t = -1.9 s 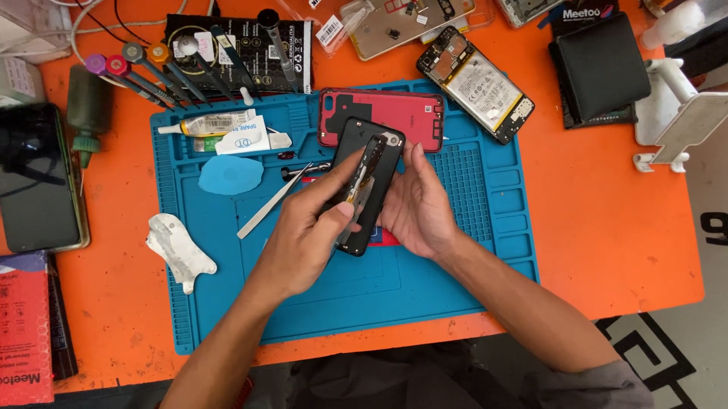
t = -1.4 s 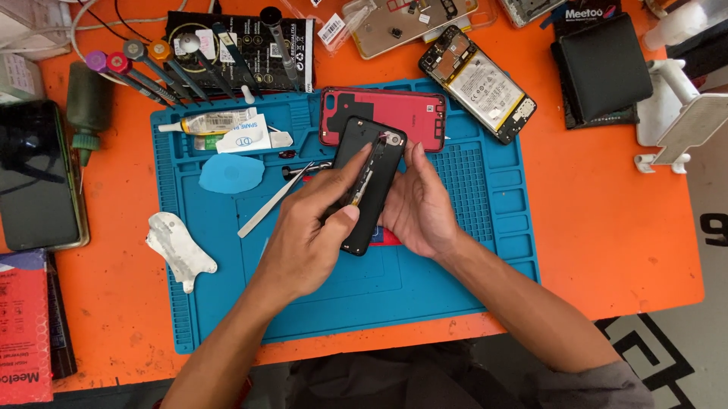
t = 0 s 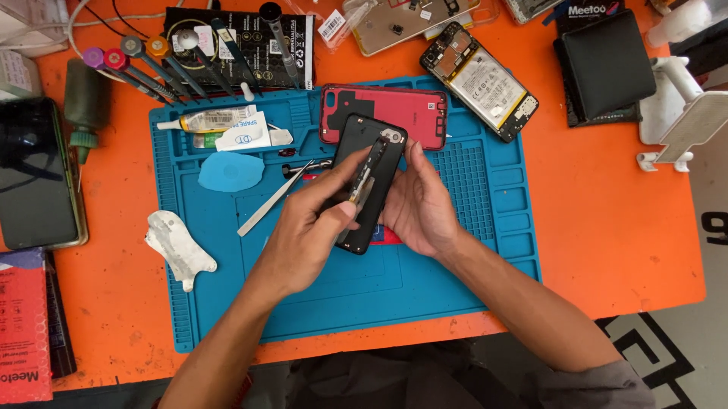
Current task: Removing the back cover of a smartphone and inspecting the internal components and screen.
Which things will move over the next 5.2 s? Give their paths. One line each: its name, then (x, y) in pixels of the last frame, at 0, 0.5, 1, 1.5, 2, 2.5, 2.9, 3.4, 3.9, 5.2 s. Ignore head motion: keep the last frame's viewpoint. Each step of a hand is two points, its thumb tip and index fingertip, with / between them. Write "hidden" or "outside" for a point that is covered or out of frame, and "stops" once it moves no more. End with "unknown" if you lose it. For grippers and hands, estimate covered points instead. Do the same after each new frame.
smartphone with HX Premium screen film: (361, 184) (341, 173) (352, 176) (356, 174) (358, 173) (360, 176) (360, 176) (384, 175) (393, 174) (405, 168)
left hand: (350, 204)/(369, 150) (353, 191)/(335, 129) (375, 187)/(347, 139) (380, 194)/(351, 139) (377, 191)/(356, 138) (380, 192)/(366, 143) (361, 219)/(366, 150) (387, 217)/(377, 176) (397, 232)/(403, 198) (404, 228)/(410, 207)
right hand: (414, 144)/(368, 140) (424, 143)/(375, 129) (421, 151)/(377, 128) (422, 153)/(381, 126) (423, 153)/(387, 118) (435, 161)/(387, 126) (417, 166)/(394, 123) (406, 166)/(417, 123) (425, 152)/(430, 116) (442, 153)/(450, 118)

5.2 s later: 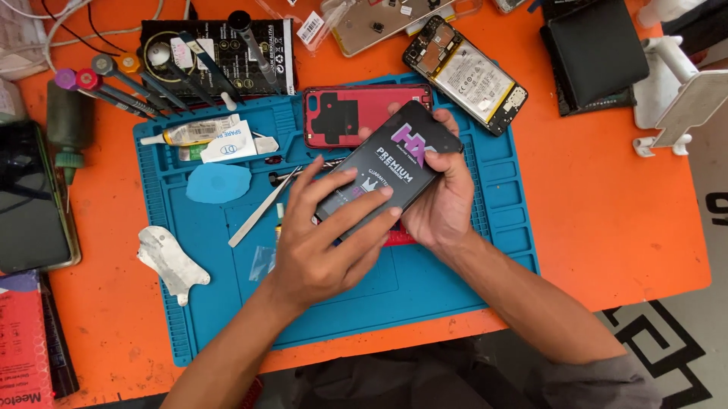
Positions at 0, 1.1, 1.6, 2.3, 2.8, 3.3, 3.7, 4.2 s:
smartphone with HX Premium screen film: (388, 173) (367, 183) stops
left hand: (390, 234)/(395, 213) (370, 225)/(361, 206) (370, 231)/(361, 215) stops
right hand: (426, 154)/(433, 118) (437, 180)/(424, 150) (397, 216)/(423, 144) (402, 217)/(419, 142) (402, 217)/(415, 131) (396, 221)/(415, 135) (401, 219)/(417, 122) (396, 225)/(418, 130)

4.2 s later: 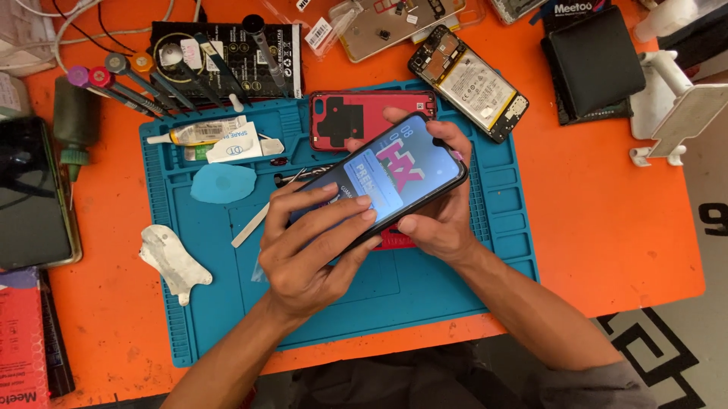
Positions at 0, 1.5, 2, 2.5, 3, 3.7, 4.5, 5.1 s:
smartphone with HX Premium screen film: (378, 183) (391, 173) (374, 185) (357, 191) (361, 191) (386, 161) (388, 165) (371, 198)
black phone back cover: hidden hidden (377, 193) (359, 196) (365, 200) hidden hidden hidden
left hand: (374, 236)/(368, 218) (350, 203)/(346, 161) (339, 231)/(350, 197) (341, 212)/(338, 186) (351, 219)/(342, 207) (411, 231)/(403, 189) (413, 244)/(410, 203) (303, 188)/(308, 139)
right hand: (404, 225)/(427, 133) (443, 130)/(415, 108) (467, 141)/(419, 144) (437, 156)/(410, 160) (396, 198)/(413, 170) (426, 173)/(381, 146) (430, 163)/(367, 132) (409, 172)/(334, 181)

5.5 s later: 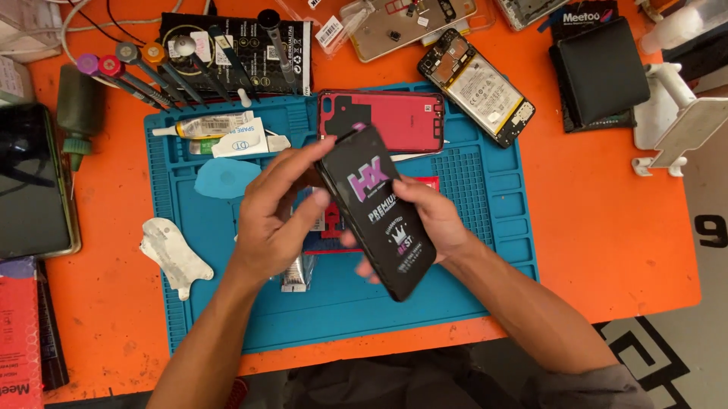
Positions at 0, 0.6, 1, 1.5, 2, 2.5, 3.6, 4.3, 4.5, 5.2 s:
smartphone with HX Premium screen film: (378, 211) (348, 167) (364, 173) (378, 205) (378, 208) (352, 178) (383, 197) (380, 204) (384, 204) (378, 206)
black phone back cover: hidden (350, 182) (365, 194) (379, 209) (380, 213) (345, 187) hidden hidden hidden hidden
left hand: (321, 193)/(324, 143) (287, 185)/(298, 163) (288, 194)/(303, 175) (302, 234)/(326, 204) (310, 236)/(332, 209) (305, 174)/(292, 121) (343, 196)/(345, 148) (340, 202)/(322, 178) (343, 204)/(323, 186) (350, 196)/(357, 186)
right hand: (397, 184)/(346, 198) (473, 135)/(393, 125) (454, 169)/(422, 159) (456, 197)/(422, 176) (447, 211)/(404, 190) (353, 214)/(349, 202) (372, 183)/(408, 122) (368, 188)/(403, 124) (371, 186)/(402, 121) (365, 196)/(393, 124)

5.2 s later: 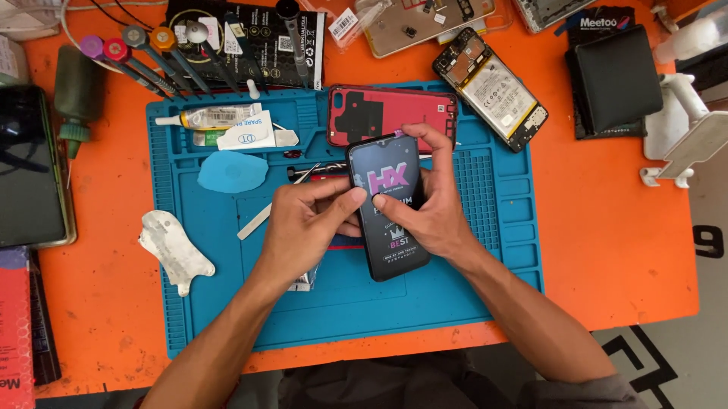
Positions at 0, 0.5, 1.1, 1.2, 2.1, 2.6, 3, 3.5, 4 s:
smartphone with HX Premium screen film: (390, 207) (421, 255) (405, 222) (405, 197) (434, 162) (425, 167) (414, 171) (415, 174) (411, 176)
left hand: (362, 195)/(369, 184) (364, 229)/(384, 201) (356, 193)/(356, 138) (368, 202)/(364, 154) (392, 233)/(374, 162) (386, 216)/(389, 171) (387, 207)/(382, 158) stops
right hand: (378, 195)/(409, 123) (411, 231)/(363, 159) (403, 203)/(396, 124) (399, 183)/(426, 109) (450, 142)/(492, 110) (424, 149)/(472, 97) (381, 190)/(436, 92) (389, 185)/(433, 94) (387, 187)/(421, 94)

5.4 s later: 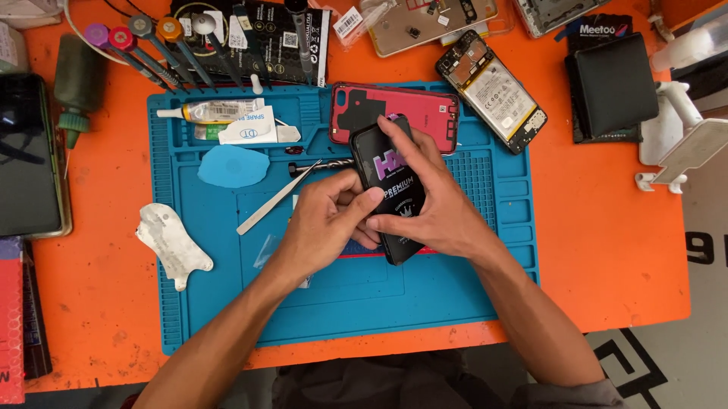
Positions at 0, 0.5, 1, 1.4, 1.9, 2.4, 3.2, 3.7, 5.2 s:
smartphone with HX Premium screen film: (392, 190) (396, 191) (411, 188) (418, 188) (412, 197) (412, 202) (412, 189) (407, 185) (412, 178)
black phone back cover: (384, 193) (388, 194) (384, 191) (385, 188) (380, 197) (382, 208) (384, 196) (383, 187) (387, 181)
left hand: (380, 194)/(363, 216) (390, 204)/(377, 209) (380, 196)/(394, 173) (375, 192)/(375, 158) (374, 212)/(369, 188) (372, 233)/(363, 204) (375, 203)/(351, 142) (391, 211)/(388, 156) (382, 208)/(380, 174)
right hand: (367, 219)/(380, 119) (378, 210)/(384, 118) (385, 207)/(397, 112) (392, 203)/(405, 108) (392, 214)/(395, 118) (397, 221)/(384, 127) (392, 205)/(399, 112) (385, 197)/(407, 109) (391, 191)/(416, 100)

